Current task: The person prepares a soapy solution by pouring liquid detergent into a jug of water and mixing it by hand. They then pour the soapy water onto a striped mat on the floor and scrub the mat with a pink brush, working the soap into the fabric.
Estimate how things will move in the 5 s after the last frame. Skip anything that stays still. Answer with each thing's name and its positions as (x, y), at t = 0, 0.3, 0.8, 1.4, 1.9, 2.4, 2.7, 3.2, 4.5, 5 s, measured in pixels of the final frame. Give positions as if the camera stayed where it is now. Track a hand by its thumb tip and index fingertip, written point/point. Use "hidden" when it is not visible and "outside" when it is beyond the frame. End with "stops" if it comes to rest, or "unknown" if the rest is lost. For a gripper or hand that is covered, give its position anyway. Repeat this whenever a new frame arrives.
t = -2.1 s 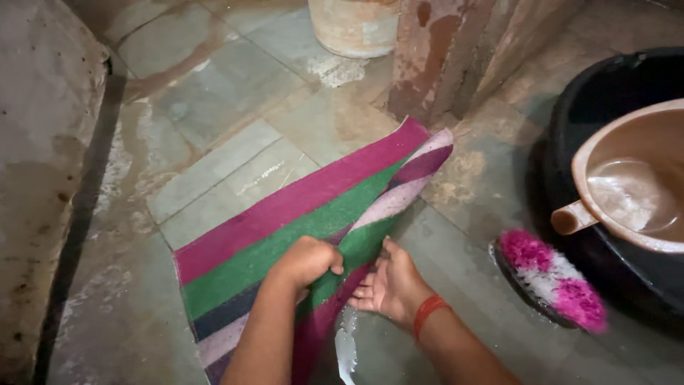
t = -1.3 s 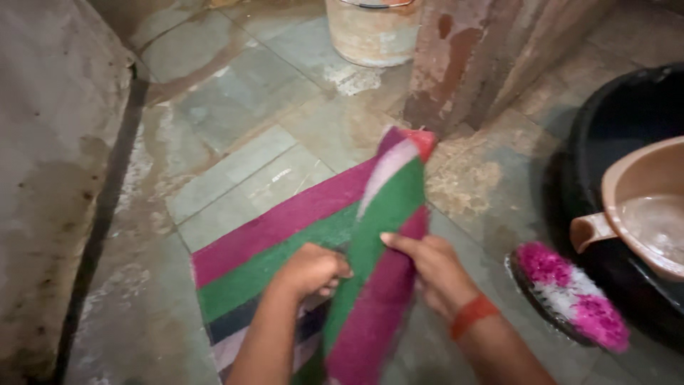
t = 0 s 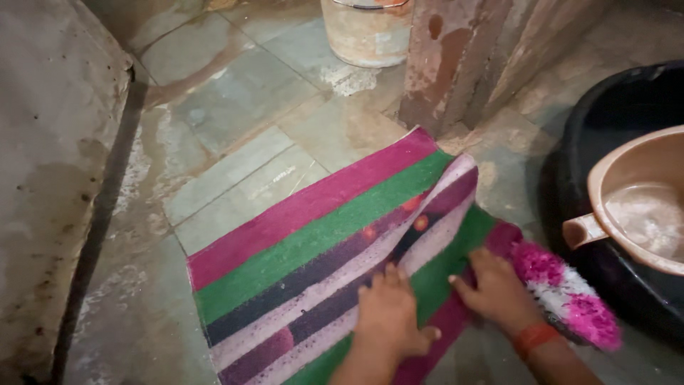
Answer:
striped mat: (351, 276) (353, 274) (355, 273) (356, 276) (351, 279) (366, 283) stops
peach plastic jug: (643, 201) (643, 201) (643, 201) (643, 201) (643, 201) (643, 201) (643, 201) (643, 201) outside outside
left hand: (428, 336)/(395, 268) (404, 355)/(395, 290) (394, 336)/(395, 289) (362, 329)/(349, 312) (265, 300)/(260, 292) (230, 255)/(241, 257) (338, 297)/(336, 300) (400, 346)/(392, 314) (627, 269)/(607, 251) (655, 258)/(612, 247)
right hand: (450, 278)/(464, 250) (454, 311)/(471, 274) (453, 301)/(466, 261) (431, 286)/(429, 254) (346, 300)/(356, 280) (317, 330)/(307, 317) (383, 280)/(381, 264) (483, 227)/(481, 200) outside outside

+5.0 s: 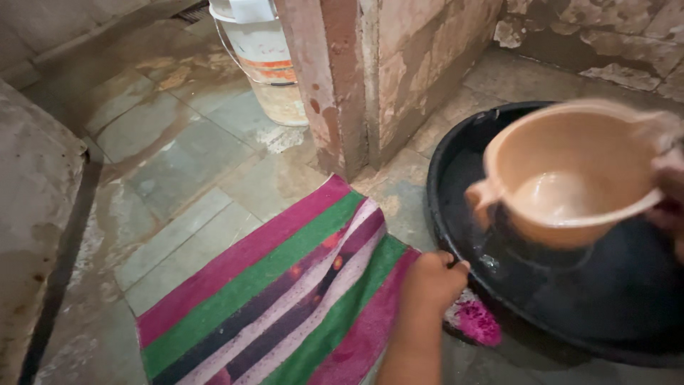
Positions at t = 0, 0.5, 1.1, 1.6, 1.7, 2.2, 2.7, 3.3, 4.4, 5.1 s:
peach plastic jug: (572, 176) (549, 226) (514, 161) (251, 241) (207, 271) (187, 305) outside stops
blue detergent bottle: outside outside outside outside outside outside outside outside (198, 354) (247, 344)
left hand: (465, 265)/(450, 260) (429, 284)/(425, 277) (415, 250)/(377, 216) (278, 271)/(268, 267) (242, 295)/(240, 296) (215, 318)/(210, 308) outside/(78, 376) outside (123, 314)/(120, 288) (199, 282)/(173, 231)
right hand: (616, 184)/(607, 191) (522, 242)/(527, 234) (572, 130)/(575, 132) (331, 177)/(327, 180) (306, 205)/(302, 211) (307, 261)/(306, 262) (141, 310)/(148, 275) outside outside/(149, 292) (199, 356)/(213, 273)

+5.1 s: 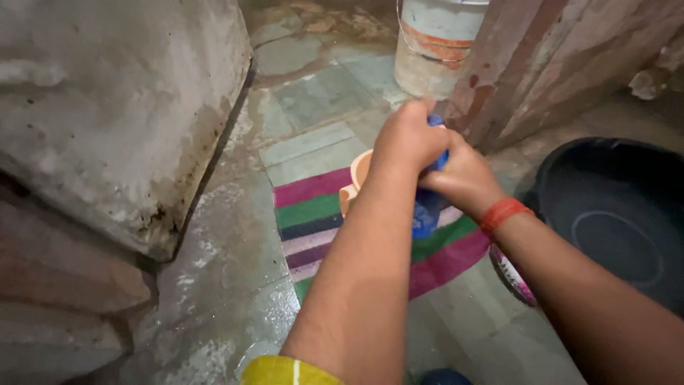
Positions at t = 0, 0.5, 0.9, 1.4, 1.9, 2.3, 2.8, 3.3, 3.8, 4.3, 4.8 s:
blue detergent bottle: (430, 192) (418, 193) (408, 193) (408, 190) (404, 192) (401, 191) (402, 193) (394, 175) (392, 121) (383, 129) (399, 131)
left hand: (444, 130)/(430, 96) (418, 125)/(412, 114) (417, 127)/(410, 105) (423, 132)/(404, 119) (416, 140)/(396, 130) (411, 142)/(392, 130) (411, 142)/(388, 134) (363, 138)/(352, 148) (329, 130)/(366, 153) (334, 115)/(343, 132) (380, 86)/(326, 75)
right hand: (413, 179)/(430, 137) (384, 152)/(401, 134) (381, 161)/(397, 143) (390, 176)/(414, 140) (386, 181)/(410, 149) (386, 184)/(407, 141) (379, 183)/(403, 144) (384, 170)/(415, 131) (414, 103)/(424, 82) (406, 120)/(406, 107) (438, 139)/(419, 140)

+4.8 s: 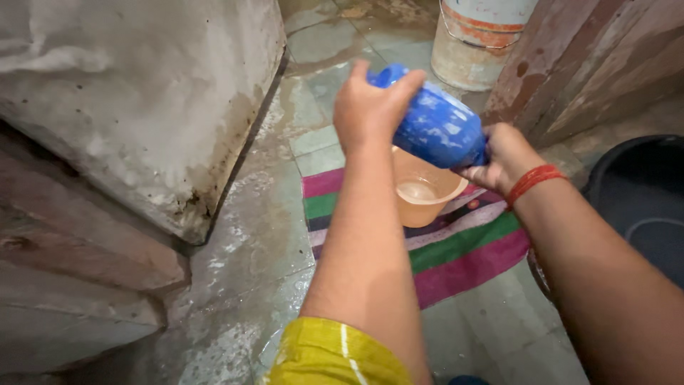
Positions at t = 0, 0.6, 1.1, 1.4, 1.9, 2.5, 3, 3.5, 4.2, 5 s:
blue detergent bottle: (436, 124) (419, 139) (403, 136) (393, 121) (400, 110) (409, 105) (388, 114) (391, 107) (420, 80) (385, 124)
blue bottle cap: (373, 78) (343, 122) (341, 106) (340, 98) (338, 84) (374, 60) (324, 104) (339, 79) (398, 22) hidden
left hand: (420, 75)/(362, 63) (377, 102)/(347, 119) (349, 114)/(349, 133) (341, 101)/(341, 119) (367, 69)/(328, 78) (410, 64)/(365, 44) (347, 83)/(345, 97) (371, 71)/(329, 71) (429, 42)/(384, 3) (338, 108)/(341, 124)
right hand: (477, 134)/(456, 134) (476, 134)/(457, 133) (475, 141)/(461, 128) (483, 141)/(475, 132) (457, 114)/(432, 123) (440, 137)/(423, 135) (442, 142)/(434, 142) (450, 128)/(437, 137) (444, 100)/(423, 106) (456, 108)/(443, 110)

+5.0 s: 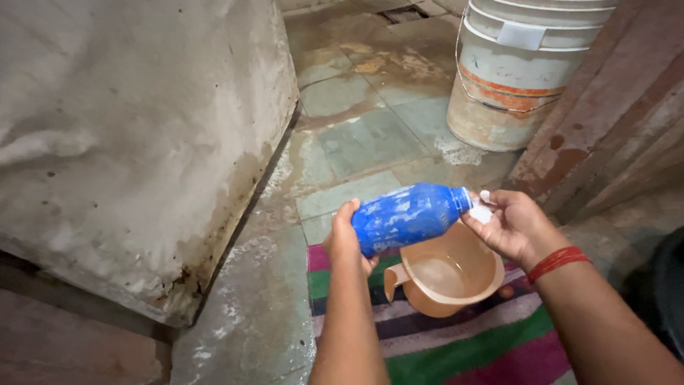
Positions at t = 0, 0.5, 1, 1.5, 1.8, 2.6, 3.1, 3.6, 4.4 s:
blue detergent bottle: (408, 217) (420, 219) (420, 219) (405, 212) (404, 208) (438, 231) (423, 284) (404, 326) (416, 353)
left hand: (356, 200)/(358, 213) (366, 205)/(372, 218) (366, 207)/(372, 219) (353, 212)/(375, 218) (349, 212)/(375, 217) (384, 219)/(413, 239) (372, 283)/(406, 286) (358, 327)/(380, 325) (370, 360)/(356, 355)
right hand: (487, 195)/(471, 195) (485, 194)/(491, 197) (485, 188)/(491, 188) (480, 201)/(488, 203) (476, 219)/(473, 203) (512, 139)/(489, 145) (475, 186)/(458, 196) (429, 243)/(423, 254) (427, 275)/(423, 283)

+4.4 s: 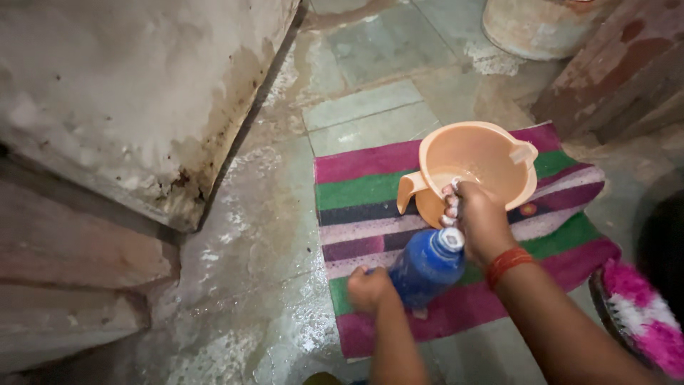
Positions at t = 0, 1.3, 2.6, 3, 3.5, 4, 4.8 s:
blue detergent bottle: (427, 267) (438, 281) hidden hidden hidden hidden hidden
left hand: (380, 272)/(366, 267) (426, 246)/(403, 228) (447, 277)/(431, 260) (446, 279)/(432, 263) (444, 281)/(422, 254) (434, 279)/(432, 268) (430, 267)/(428, 254)
right hand: (456, 182)/(451, 191) (459, 242)/(452, 245) (447, 257)/(441, 259) (442, 258)/(439, 261) (441, 261)/(435, 265) (440, 261)/(432, 263) (435, 261)/(430, 265)

